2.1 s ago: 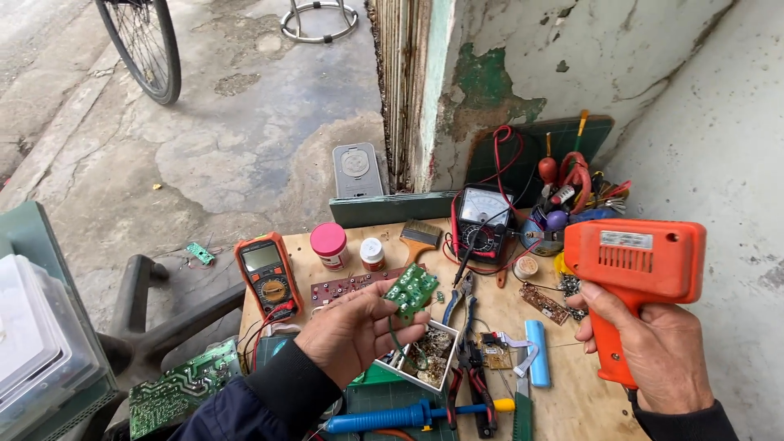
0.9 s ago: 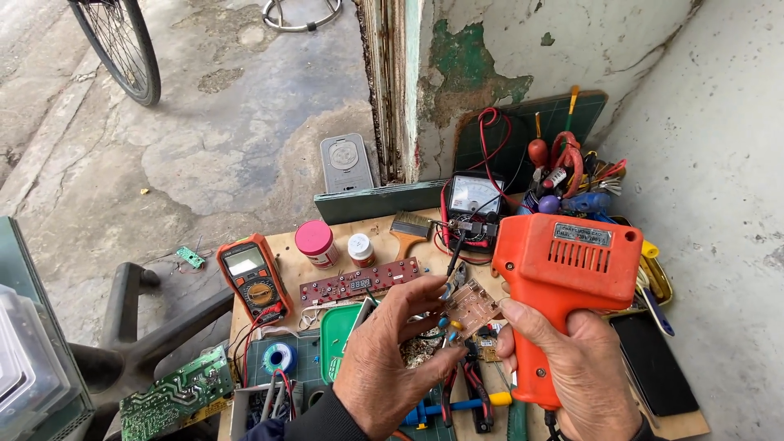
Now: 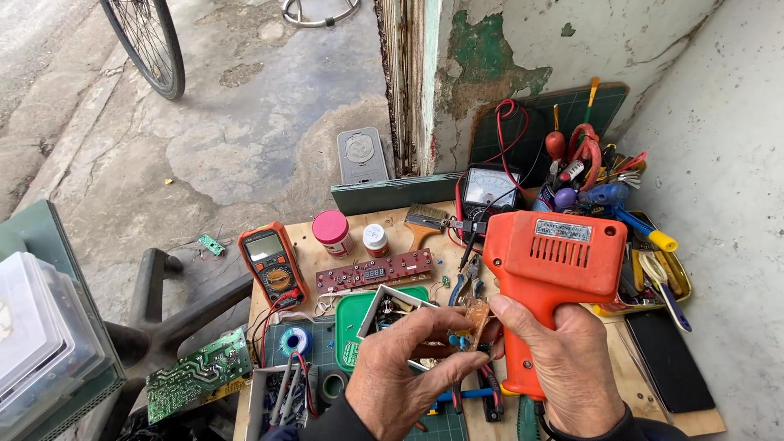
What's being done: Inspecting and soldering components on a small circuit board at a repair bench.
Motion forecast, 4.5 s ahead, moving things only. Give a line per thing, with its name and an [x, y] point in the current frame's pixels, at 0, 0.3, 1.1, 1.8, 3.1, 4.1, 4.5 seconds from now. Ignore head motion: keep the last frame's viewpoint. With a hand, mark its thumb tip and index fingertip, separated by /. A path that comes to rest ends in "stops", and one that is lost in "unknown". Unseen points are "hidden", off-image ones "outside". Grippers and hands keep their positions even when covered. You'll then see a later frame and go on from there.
orange soldering gun: [552, 267] [552, 280] [578, 408] [578, 418] [558, 413] [548, 412] [547, 412]
small green circuit board with wire: [474, 325] [474, 333] [432, 363] [435, 410] [453, 424] stops
left hand: [480, 363]/[471, 328] [461, 348]/[466, 324] [420, 387]/[413, 362] [425, 428]/[423, 403] [436, 433]/[442, 409] [437, 434]/[446, 409] [432, 432]/[445, 414]
right hand: [497, 300]/[499, 301] [493, 311]/[495, 330] [509, 425]/[503, 423] [506, 430]/[502, 418] [491, 435]/[496, 401] [488, 436]/[490, 416] [488, 435]/[490, 416]

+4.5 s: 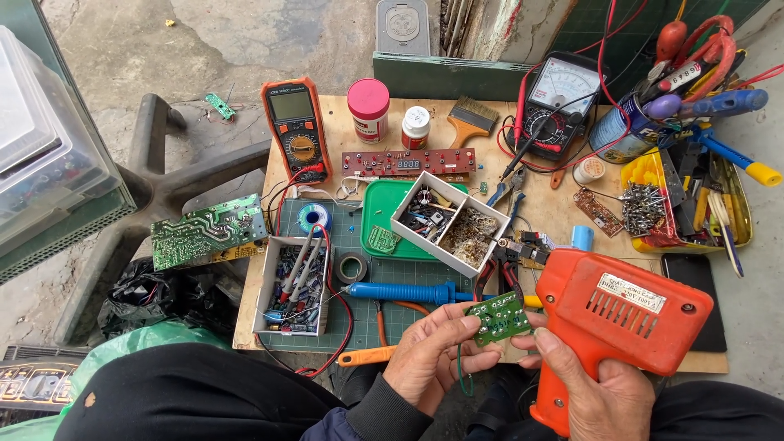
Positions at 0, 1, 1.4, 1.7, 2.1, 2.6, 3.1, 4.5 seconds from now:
orange soldering gun: [616, 318] [601, 321] [595, 322] [576, 328] [553, 325] [545, 319] [544, 319] [546, 326]
small green circuit board with wire: [497, 318] [486, 314] [483, 312] [459, 278] [456, 267] [456, 266] stops
left hand: [473, 320]/[483, 308] [470, 317]/[469, 310] [465, 315]/[459, 305] [443, 284]/[435, 272] [444, 281]/[431, 262] [443, 276]/[432, 264] [443, 274]/[435, 259] [445, 273]/[437, 258]
right hand: [541, 332]/[540, 315] [531, 334]/[526, 323] [529, 336]/[522, 326] [514, 340]/[512, 350] [495, 336]/[496, 349] [494, 331]/[497, 327] [493, 332]/[492, 343] [465, 265]/[463, 264]

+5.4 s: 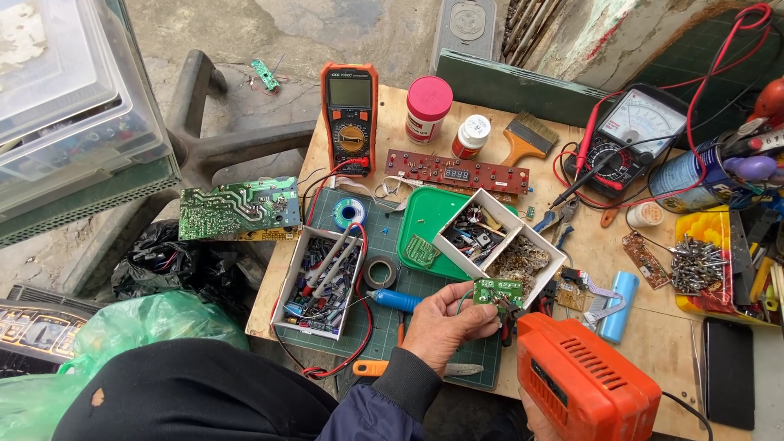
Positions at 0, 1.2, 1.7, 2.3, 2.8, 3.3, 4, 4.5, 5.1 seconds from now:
orange soldering gun: [582, 379] [586, 376] [589, 375] [595, 373] [595, 373] [607, 373] [612, 374] [675, 393] [709, 391]
small green circuit board with wire: [499, 293] [495, 291] [499, 290] [499, 290] [497, 290] [502, 289] [506, 293] [529, 325] [557, 381]
left hand: [488, 310]/[478, 284] [488, 311]/[474, 282] [492, 307]/[478, 283] [495, 312]/[481, 287] [483, 305]/[474, 284] [493, 306]/[483, 289] [493, 304]/[488, 291] [510, 336]/[512, 316] [529, 401]/[523, 396]
right hand: [525, 324]/[539, 315] [533, 353]/[574, 333] unknown

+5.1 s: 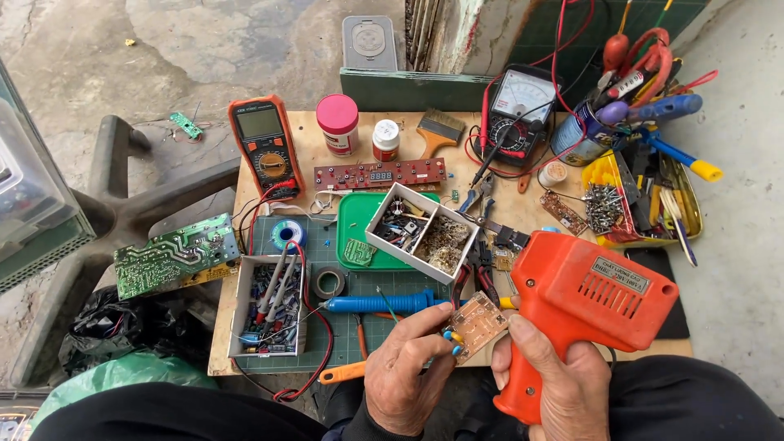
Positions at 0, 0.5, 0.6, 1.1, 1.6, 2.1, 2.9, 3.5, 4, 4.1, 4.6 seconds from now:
orange soldering gun: [588, 298] [593, 320] [592, 324] [592, 333] [571, 326] [531, 326] [515, 320] [518, 315] [517, 303] [517, 298] [517, 287]
small green circuit board with wire: [475, 326] [470, 324] [469, 323] [476, 314] [430, 281] [395, 267] [404, 263] stops
left hand: [455, 349]/[449, 347] [455, 345]/[447, 338] [452, 341]/[445, 334] [472, 339]/[447, 307] [433, 310]/[424, 286] [399, 288]/[397, 276] [424, 285]/[409, 287] [423, 283]/[415, 270] [421, 283]/[413, 263] [422, 282]/[415, 265] [420, 282]/[413, 271]
right hand: [514, 319]/[507, 308] [501, 333]/[501, 333] [500, 334]/[499, 330] [502, 334]/[499, 334] [496, 331]/[503, 319] [471, 346]/[475, 341] [466, 341]/[470, 342] [469, 339]/[470, 375] [473, 332]/[473, 353] [475, 327]/[473, 355] [477, 321]/[483, 367]

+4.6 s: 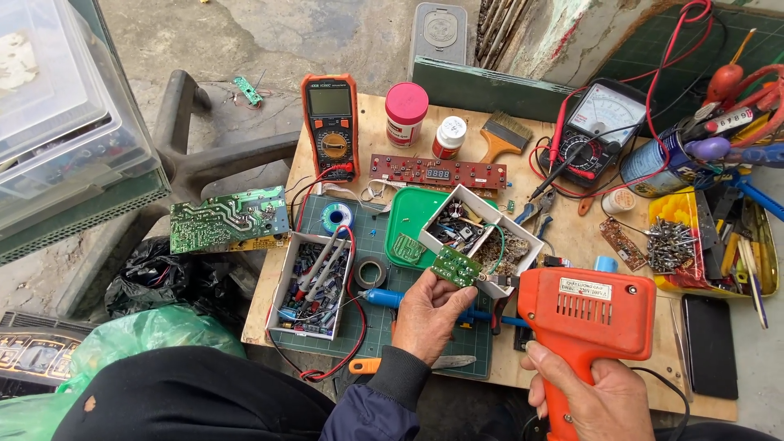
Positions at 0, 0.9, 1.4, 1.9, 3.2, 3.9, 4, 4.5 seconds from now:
orange soldering gun: [583, 318] [585, 315] [585, 311] [585, 311] [585, 306] [612, 293] [610, 293] [623, 305]
left hand: [473, 292]/[465, 278] [444, 292]/[463, 285] [451, 278]/[455, 286] stops
right hand: [532, 345]/[532, 394] [533, 342]/[538, 393] [535, 338]/[532, 377] [536, 338]/[534, 381] [537, 335]/[534, 366] [563, 319]/[561, 345] [562, 318]/[561, 353] [571, 330]/[571, 353]

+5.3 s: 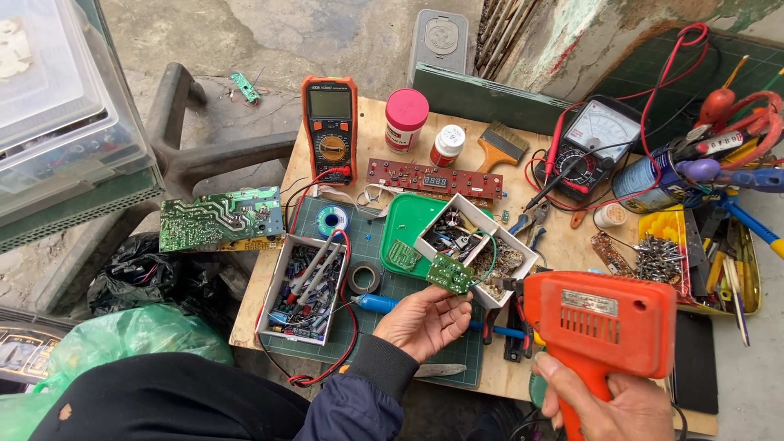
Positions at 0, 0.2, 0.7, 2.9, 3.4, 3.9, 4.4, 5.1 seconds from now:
orange soldering gun: [595, 328] [586, 327] [585, 325] [558, 359] [556, 368] [538, 377] [544, 370] [561, 358]
right hand: [541, 358]/[542, 373] [535, 354]/[531, 369] [534, 353]/[532, 384] [505, 368]/[541, 346] [499, 373]/[516, 368] [486, 325]/[494, 315] [503, 355]/[522, 337] [505, 369]/[525, 347]

